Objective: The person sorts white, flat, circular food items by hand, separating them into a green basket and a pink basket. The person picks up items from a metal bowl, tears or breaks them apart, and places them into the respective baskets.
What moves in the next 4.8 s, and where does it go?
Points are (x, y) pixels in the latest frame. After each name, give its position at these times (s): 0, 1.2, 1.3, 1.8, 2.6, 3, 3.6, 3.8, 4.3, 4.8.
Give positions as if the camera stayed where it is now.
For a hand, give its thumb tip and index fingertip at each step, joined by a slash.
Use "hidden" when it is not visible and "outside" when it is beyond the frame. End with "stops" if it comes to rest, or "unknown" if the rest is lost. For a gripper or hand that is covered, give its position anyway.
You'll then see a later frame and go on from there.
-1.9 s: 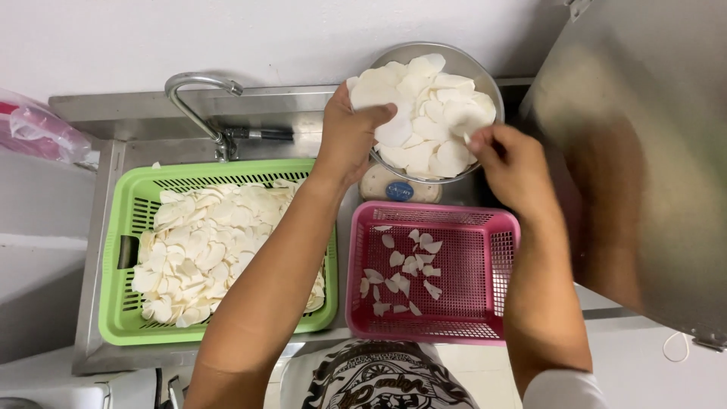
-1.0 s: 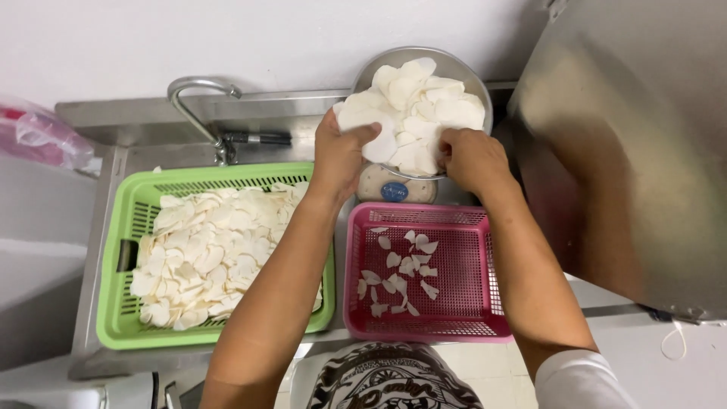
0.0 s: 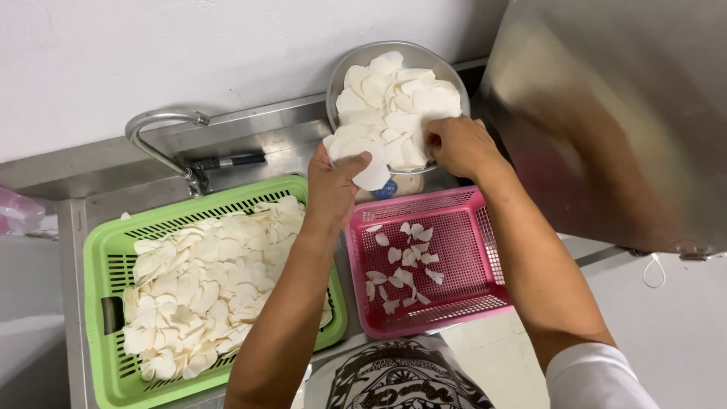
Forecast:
handful of white slices: (359, 156) (377, 123) (372, 118) (363, 102) (359, 88) (386, 90) (357, 93) (357, 101) (393, 130) (391, 129)
round white slice: hidden (418, 122) (429, 100) (416, 95) (409, 82) hidden hidden hidden hidden hidden
left hand: (371, 155)/(353, 139) (386, 117)/(377, 107) (380, 114)/(368, 102) (370, 101)/(371, 90) (375, 92)/(358, 78) (403, 96)/(382, 75) (388, 99)/(368, 86) (389, 108)/(368, 98) (394, 116)/(402, 110) (388, 115)/(393, 100)
right hand: (436, 149)/(429, 146) (421, 125)/(425, 117) (424, 108)/(442, 82) (411, 94)/(418, 86) (417, 77)/(419, 81) (423, 74)/(427, 73) (424, 127)/(431, 112) (449, 125)/(448, 119) (434, 116)/(434, 108) (425, 97)/(427, 94)

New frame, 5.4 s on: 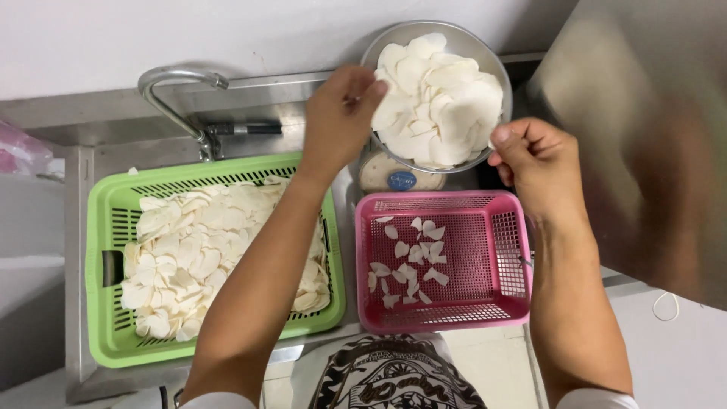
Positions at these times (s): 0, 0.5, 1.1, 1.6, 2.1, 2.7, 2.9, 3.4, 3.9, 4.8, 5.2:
handful of white slices: hidden hidden hidden hidden (288, 213) (411, 109) (434, 86) (443, 71) (453, 62) (408, 29) (383, 30)
left hand: (384, 83)/(380, 84) (266, 248)/(261, 244) (271, 227)/(261, 204) (259, 200)/(268, 186) (275, 211)/(280, 206) (427, 117)/(411, 88) (439, 97)/(428, 76) (458, 98)/(437, 63) (419, 63)/(412, 62) (443, 44)/(402, 43) (401, 27)/(376, 17)
right hand: (495, 128)/(495, 144) (435, 247)/(435, 223) (430, 305)/(429, 282) (430, 302)/(429, 282) (403, 277)/(395, 252) (456, 77)/(442, 72) (457, 66)/(453, 50) (448, 80)/(458, 48) (477, 53)/(492, 50) (455, 68)/(470, 45) (436, 74)/(434, 63)

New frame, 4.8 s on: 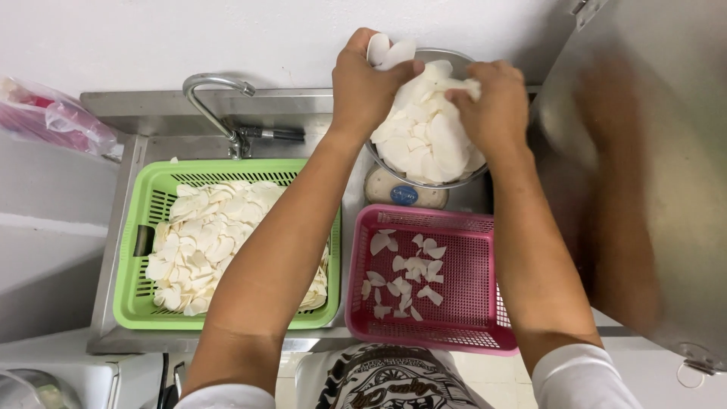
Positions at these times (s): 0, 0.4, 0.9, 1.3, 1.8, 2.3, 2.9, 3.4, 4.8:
handful of white slices: (391, 52) (374, 53) (398, 60) (389, 56) (411, 73) hidden hidden hidden hidden
left hand: (422, 67)/(385, 64) (389, 51)/(369, 41) (416, 77)/(402, 48) (414, 67)/(393, 45) (407, 79)/(420, 67) (403, 134)/(405, 111) (390, 111)/(398, 94) (343, 158)/(343, 149) (284, 278)/(298, 247)
right hand: (449, 91)/(465, 72) (430, 95)/(429, 85) (434, 138)/(427, 109) (495, 114)/(473, 100) (455, 91)/(458, 86) (444, 113)/(442, 89) (428, 139)/(422, 115) (415, 151)/(418, 148) (341, 304)/(339, 285)

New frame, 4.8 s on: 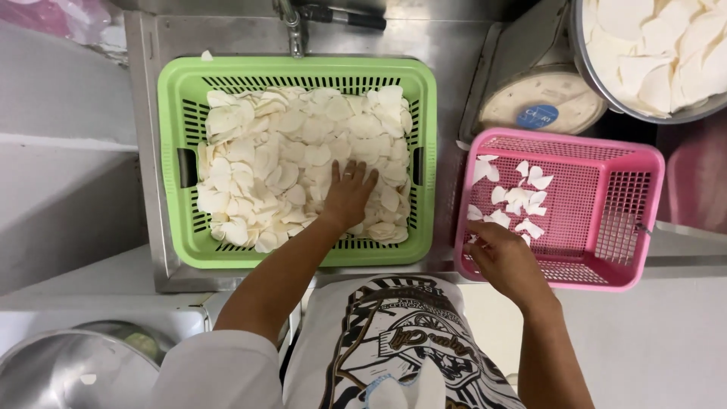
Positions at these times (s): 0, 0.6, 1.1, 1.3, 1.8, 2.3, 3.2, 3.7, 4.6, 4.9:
small bunch of white slices: hidden hidden (391, 191) (414, 160) outside outside outside outside hidden hidden
broken white slice: (485, 169) (485, 169) (486, 173) (568, 159) outside outside outside outside hidden hidden
left hand: (361, 207)/(375, 171) (383, 191)/(379, 171) (392, 198)/(390, 190) (412, 179)/(410, 159) outside outside outside outside outside (534, 12)/(524, 2)
right hand: (466, 248)/(460, 226) (492, 200)/(494, 192) (471, 183)/(487, 167) (554, 171)/(580, 146) outside outside outside outside outside outside

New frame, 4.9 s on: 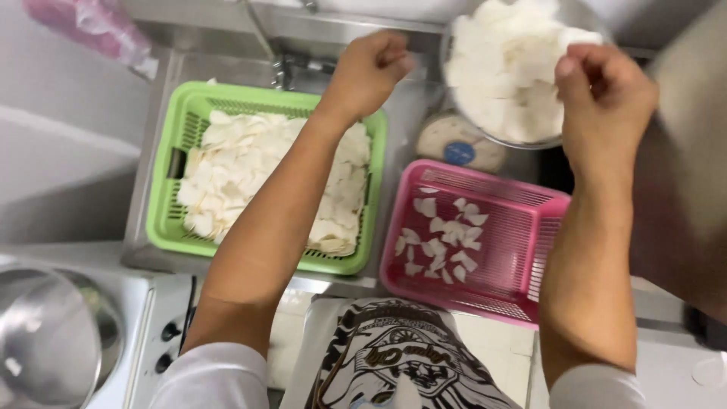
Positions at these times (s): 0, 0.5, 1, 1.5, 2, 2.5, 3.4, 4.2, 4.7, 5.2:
large handful of white slices: hidden hidden (281, 206) (286, 195) (314, 174) (451, 120) (599, 93) (628, 76) (636, 84) (669, 88)
left hand: (409, 64)/(404, 57) (272, 226)/(270, 217) (267, 227)/(266, 215) (255, 189)/(256, 189) (300, 178)/(289, 172) (452, 140)/(445, 99) (543, 125)/(559, 43) (511, 101)/(494, 115) (486, 103)/(486, 105) (521, 98)/(535, 78)
right hand: (569, 64)/(565, 55) (311, 211)/(326, 188) (278, 218)/(296, 198) (283, 201)/(289, 188) (317, 183)/(318, 164) (438, 131)/(446, 112) (609, 88)/(589, 90) (642, 71)/(621, 59) (651, 71)/(633, 72) (691, 68)/(666, 75)

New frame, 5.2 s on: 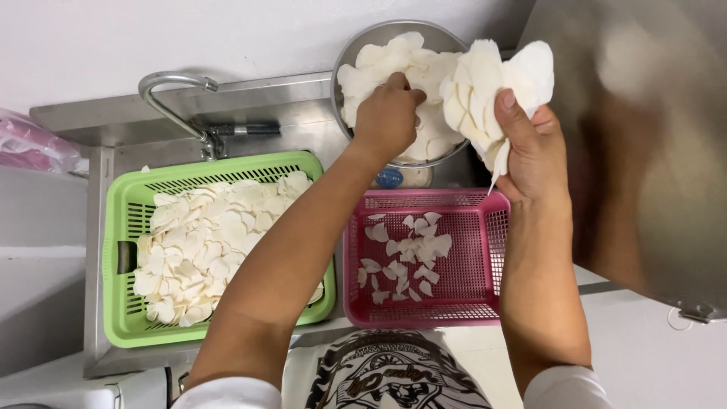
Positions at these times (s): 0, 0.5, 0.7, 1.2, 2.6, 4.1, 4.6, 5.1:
large handful of white slices: (494, 97) (488, 107) (488, 112) (488, 102) (397, 67) hidden hidden hidden
small white slice piece: hidden (405, 220) (396, 243) stops
left hand: (413, 119)/(421, 99) (422, 182)/(429, 185) (428, 198)/(431, 206) (410, 132)/(406, 86) (406, 82)/(380, 47) (415, 136)/(400, 97) (389, 78)/(369, 97) (390, 62)/(364, 63)
right hand: (499, 79)/(490, 86) (495, 100)/(486, 99) (497, 113)/(479, 92) (499, 101)/(481, 95) (419, 73)/(431, 50) (425, 136)/(433, 109) (428, 72)/(437, 56) (397, 151)/(396, 129)

